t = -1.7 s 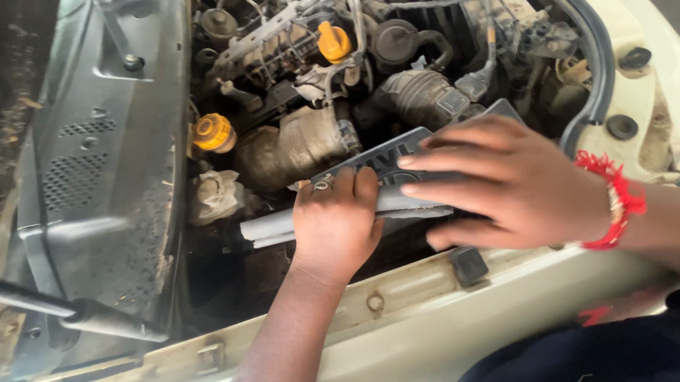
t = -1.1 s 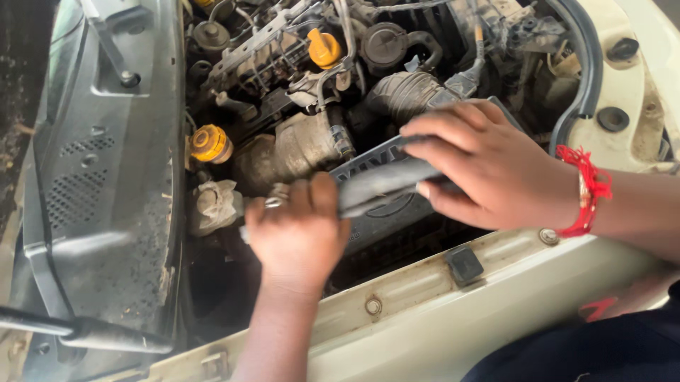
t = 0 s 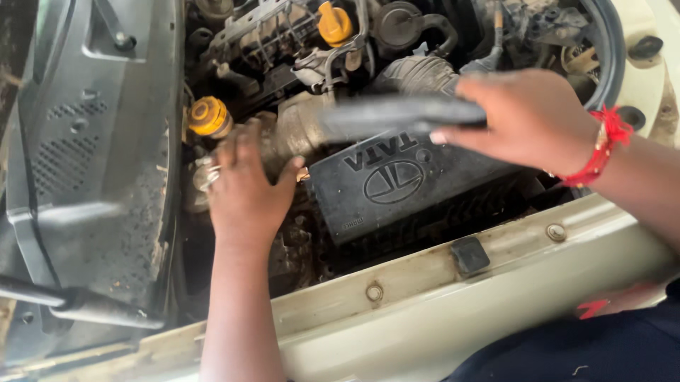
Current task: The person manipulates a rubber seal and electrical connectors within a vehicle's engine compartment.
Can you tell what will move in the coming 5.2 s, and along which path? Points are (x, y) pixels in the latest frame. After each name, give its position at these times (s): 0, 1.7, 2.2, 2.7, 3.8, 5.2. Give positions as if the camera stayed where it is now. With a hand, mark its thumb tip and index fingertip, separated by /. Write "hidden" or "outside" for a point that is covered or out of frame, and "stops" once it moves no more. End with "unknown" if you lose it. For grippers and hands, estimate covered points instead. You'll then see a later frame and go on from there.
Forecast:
folded grey rubber seal sheet: (420, 115) hidden (425, 111) (401, 157) (384, 163) (393, 157)
left hand: (303, 165)/(255, 119) (349, 170)/(331, 132) (348, 172)/(330, 119) (352, 184)/(333, 124) (314, 152)/(311, 155) (337, 176)/(316, 157)

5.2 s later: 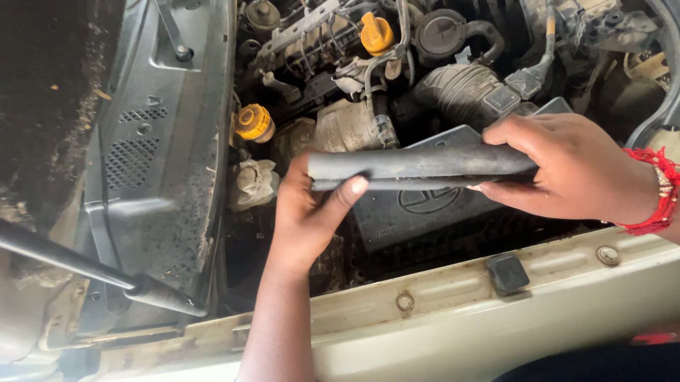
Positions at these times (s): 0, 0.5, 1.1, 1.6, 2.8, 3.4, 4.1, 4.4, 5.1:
folded grey rubber seal sheet: (422, 167) (424, 171) (429, 170) (434, 176) (430, 191) (439, 197) (441, 214) (446, 223) (450, 228)
left hand: (363, 184)/(343, 164) (368, 194)/(346, 151) (347, 188)/(346, 148) (384, 201)/(354, 132) (402, 212)/(396, 188) (406, 223)/(397, 206) (405, 236)/(413, 198) (408, 242)/(417, 211) (416, 256)/(427, 216)
right hand: (486, 190)/(491, 144) (479, 196)/(486, 152) (478, 199)/(483, 152) (485, 202)/(475, 152) (477, 190)/(466, 166) (481, 200)/(462, 175) (486, 225)/(466, 200) (496, 233)/(469, 207) (494, 224)/(478, 209)

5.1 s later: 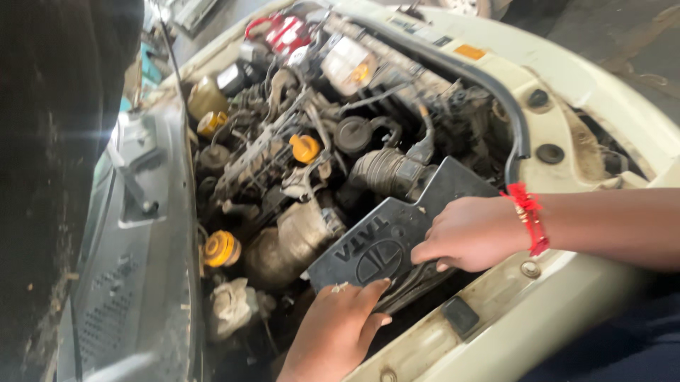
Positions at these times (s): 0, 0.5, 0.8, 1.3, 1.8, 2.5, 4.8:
folded grey rubber seal sheet: (409, 285) (401, 290) (396, 293) (388, 292) (390, 288) (392, 283) hidden
left hand: (387, 321)/(385, 282) (367, 315)/(373, 280) (370, 315)/(371, 278) (332, 305)/(334, 276) (335, 304)/(337, 274) (337, 298)/(343, 267) (322, 256)/(306, 252)
right hand: (444, 270)/(427, 261) (437, 280)/(418, 268) (444, 287)/(422, 272) (441, 281)/(416, 260) (443, 276)/(420, 260) (441, 275)/(414, 258) unknown

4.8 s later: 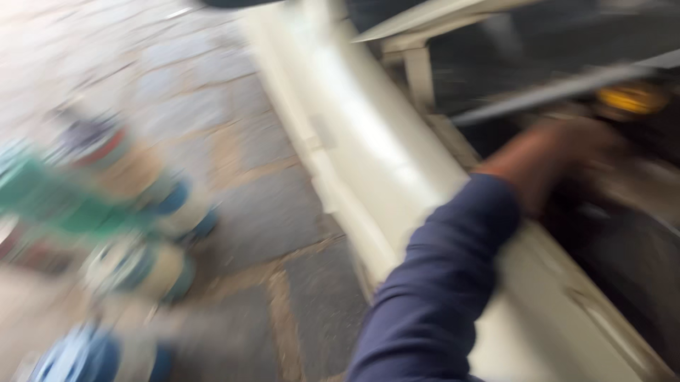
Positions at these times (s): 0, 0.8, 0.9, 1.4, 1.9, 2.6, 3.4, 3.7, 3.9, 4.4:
left hand: (618, 182)/(614, 163) (572, 144)/(576, 127) (568, 143)/(572, 126) (555, 146)/(559, 131) (541, 145)/(546, 131) (539, 145)/(544, 131) (535, 143)/(541, 130) (541, 146)/(545, 132) (543, 145)/(549, 130) (575, 153)/(585, 135)

